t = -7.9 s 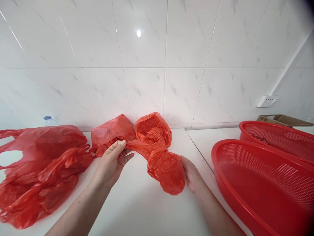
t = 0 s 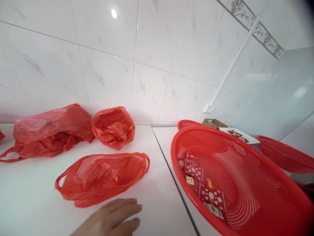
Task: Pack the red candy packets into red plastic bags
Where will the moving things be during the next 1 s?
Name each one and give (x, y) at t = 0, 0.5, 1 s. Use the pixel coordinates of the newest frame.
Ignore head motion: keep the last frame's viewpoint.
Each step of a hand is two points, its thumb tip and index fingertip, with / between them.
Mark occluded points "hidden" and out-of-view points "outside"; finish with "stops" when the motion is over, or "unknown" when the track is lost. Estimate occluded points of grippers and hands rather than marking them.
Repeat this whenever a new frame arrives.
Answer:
red plastic colander basket: hidden (216, 185) (212, 170)

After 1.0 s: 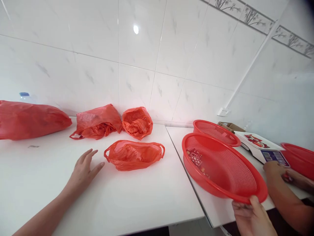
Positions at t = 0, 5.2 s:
red plastic colander basket: (222, 167) (195, 150)
left hand: (102, 162)/(98, 151) (115, 161)/(118, 151)

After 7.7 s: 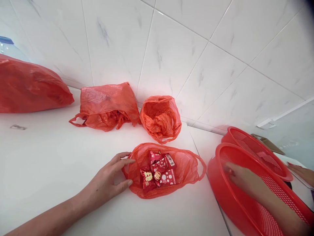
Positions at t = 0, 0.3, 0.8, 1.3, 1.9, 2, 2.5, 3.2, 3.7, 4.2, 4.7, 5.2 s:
red plastic bag: (163, 170) (163, 170) (163, 170) (177, 166) (166, 162) (166, 161) (168, 162) (166, 173) (170, 178) (181, 179) (173, 188) (188, 195)
bunch of red candy packets: (157, 173) (157, 173) (157, 173) (165, 165) (160, 159) (160, 159) hidden hidden hidden hidden hidden hidden
small red candy packets with labels: (166, 164) (166, 164) (166, 164) (177, 163) (175, 161) (174, 161) hidden hidden hidden hidden hidden hidden
small red and gold candy packet: hidden (234, 169) (177, 156) (184, 159) (179, 158) (179, 158) hidden hidden hidden hidden hidden hidden
left hand: (128, 178)/(135, 162) (129, 178)/(135, 162) (130, 183)/(127, 151) (161, 145)/(151, 123) (133, 159)/(131, 133) (141, 172)/(140, 141) (150, 150)/(153, 147) (144, 148)/(146, 152) (151, 154)/(157, 155) (158, 137)/(157, 136) (156, 120)/(151, 121) (165, 182)/(171, 187)

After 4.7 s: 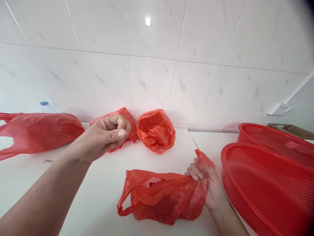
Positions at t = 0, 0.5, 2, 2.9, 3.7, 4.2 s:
red plastic bag: (166, 195) (169, 196) (169, 200) (169, 206) (169, 208) (171, 209)
left hand: (125, 134)/(120, 135) (139, 182)/(143, 185) (160, 178)/(156, 179) (169, 178)/(168, 182) (168, 176)/(162, 181) (170, 186)/(169, 186)
right hand: (202, 164)/(199, 163) (203, 160)/(198, 162) (184, 168)/(168, 172) (178, 168)/(175, 189) (166, 180)/(168, 184) (172, 181)/(167, 175)

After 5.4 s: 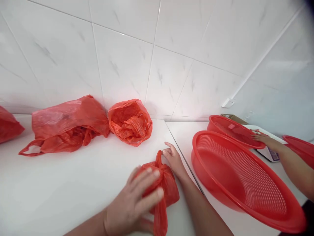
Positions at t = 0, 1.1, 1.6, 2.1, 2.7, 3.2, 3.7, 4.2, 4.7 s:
red plastic bag: (161, 185) (147, 192) (149, 189) (153, 187) (154, 186) (55, 202) outside outside outside
left hand: (157, 219)/(162, 189) (144, 189)/(145, 190) (150, 187)/(148, 184) (151, 185)/(149, 182) (150, 182)/(148, 182) unknown
right hand: (164, 150)/(163, 144) (149, 190)/(150, 189) (149, 190)/(150, 186) (157, 185)/(150, 177) (152, 184)/(151, 177) (173, 173)/(162, 172) (155, 175)/(151, 178) (141, 160)/(144, 168) (144, 162)/(142, 166)

